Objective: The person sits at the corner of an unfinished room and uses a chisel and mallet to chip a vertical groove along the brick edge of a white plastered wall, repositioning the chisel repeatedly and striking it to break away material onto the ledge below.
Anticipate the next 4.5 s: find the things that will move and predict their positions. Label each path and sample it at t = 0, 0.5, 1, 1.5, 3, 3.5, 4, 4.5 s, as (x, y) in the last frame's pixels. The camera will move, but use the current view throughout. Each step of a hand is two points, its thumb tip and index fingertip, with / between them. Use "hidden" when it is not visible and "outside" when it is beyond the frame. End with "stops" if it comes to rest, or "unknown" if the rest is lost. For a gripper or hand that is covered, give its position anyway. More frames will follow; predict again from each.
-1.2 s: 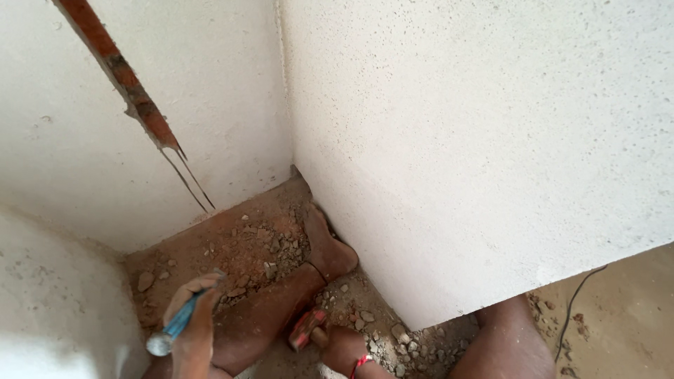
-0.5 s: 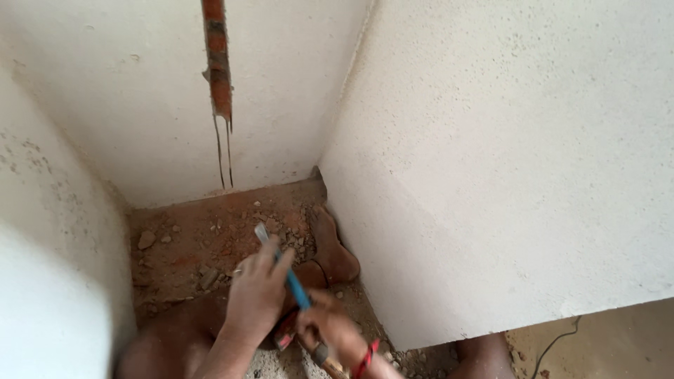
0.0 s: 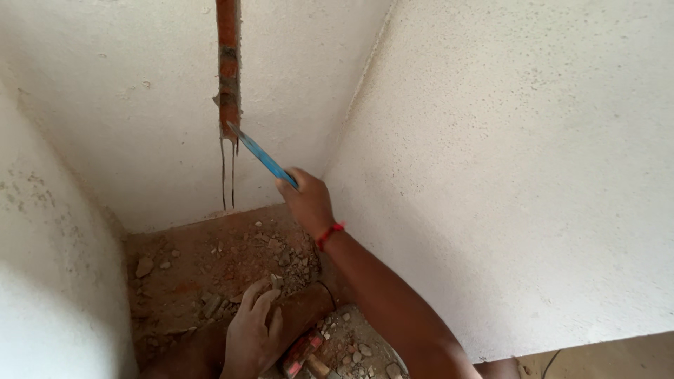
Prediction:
blue metal chisel: (265, 159) (266, 166) (252, 147) (260, 163) (277, 314) (224, 201) (211, 188) (211, 190)
red-headed mallet with wooden handle: (309, 358) (309, 358) (309, 358) (309, 358) (313, 364) (302, 368) stops
left hand: (278, 312)/(276, 290) (283, 318)/(284, 301) (285, 317)/(287, 304) (285, 316)/(286, 305) (300, 297)/(292, 304) (240, 188)/(241, 190) (227, 179)/(228, 182) (221, 191)/(225, 190)
right hand: (275, 177)/(277, 181) (274, 181)/(275, 170) (255, 159)/(260, 156) (266, 177)/(271, 173) outside/(345, 348) outside outside outside

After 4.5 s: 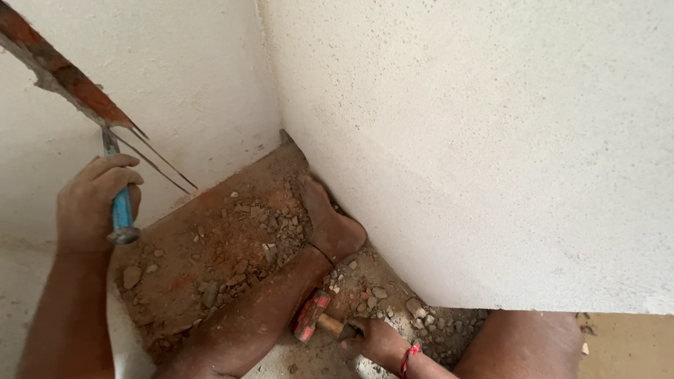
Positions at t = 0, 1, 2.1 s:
blue metal chisel: (118, 189) (120, 176) (141, 158)
red-headed mallet with wooden handle: (320, 320) (321, 306) (288, 310)
left hand: (134, 185)/(135, 183) (135, 175)/(138, 166) (149, 159)/(144, 153)
right hand: (347, 345)/(351, 334) (343, 341)/(340, 315) (274, 304)/(280, 287)

